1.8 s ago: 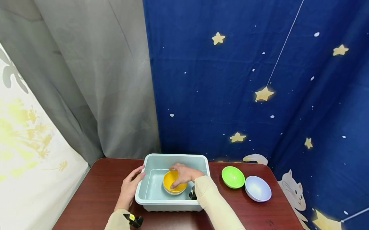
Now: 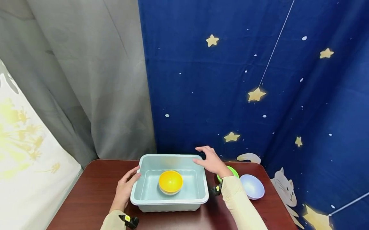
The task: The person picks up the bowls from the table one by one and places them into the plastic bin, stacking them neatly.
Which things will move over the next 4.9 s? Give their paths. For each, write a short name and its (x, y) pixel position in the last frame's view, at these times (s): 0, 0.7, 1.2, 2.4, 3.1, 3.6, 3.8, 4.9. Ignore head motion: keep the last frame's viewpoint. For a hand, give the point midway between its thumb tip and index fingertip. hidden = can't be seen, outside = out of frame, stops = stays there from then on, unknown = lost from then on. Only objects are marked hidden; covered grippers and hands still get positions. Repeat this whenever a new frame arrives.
green plastic bowl: (228, 176) (228, 176) (226, 176) (226, 175) (222, 176) (222, 176) (222, 175) (215, 163)
right hand: (191, 155) (212, 159) (219, 167) (219, 173) (215, 174) (215, 173) (215, 172) (208, 159)

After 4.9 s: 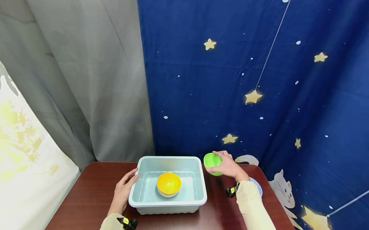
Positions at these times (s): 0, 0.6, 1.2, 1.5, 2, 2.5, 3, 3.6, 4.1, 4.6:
green plastic bowl: (214, 164) (199, 165) (184, 168) (179, 169) (172, 172) (169, 175) (168, 177) (166, 180) (167, 181) (169, 182)
right hand: (207, 161) (191, 163) (177, 165) (172, 168) (166, 172) (162, 175) (160, 178) (159, 181) (160, 183) (161, 183)

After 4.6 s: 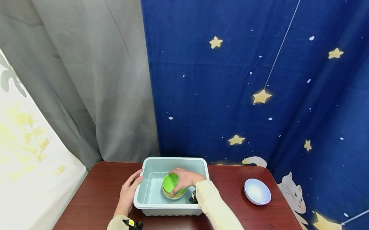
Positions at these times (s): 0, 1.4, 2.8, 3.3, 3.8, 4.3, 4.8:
right hand: (166, 186) (172, 173) (214, 162) (233, 163) (244, 173) (247, 179) (247, 183)

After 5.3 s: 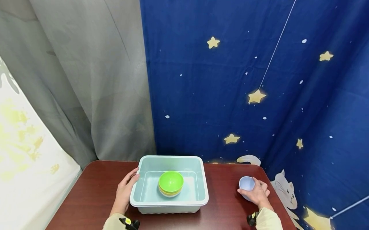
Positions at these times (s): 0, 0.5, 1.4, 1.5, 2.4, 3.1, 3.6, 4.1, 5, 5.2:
pale blue plastic bowl: (250, 188) (250, 188) (246, 184) (245, 183) (234, 168) (226, 163) (212, 159) (194, 161) (173, 170) (171, 170)
right hand: (243, 185) (244, 185) (240, 179) (239, 178) (228, 164) (220, 158) (207, 155) (188, 158) (167, 169) (165, 169)

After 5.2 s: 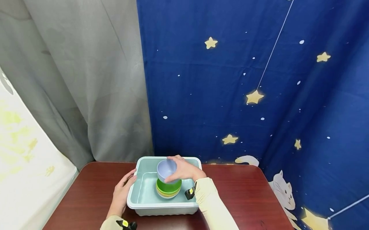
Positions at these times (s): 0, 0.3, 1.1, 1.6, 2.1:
pale blue plastic bowl: (168, 171) (166, 173) (166, 176) (168, 180) (168, 181)
right hand: (162, 170) (160, 172) (160, 177) (161, 180) (162, 181)

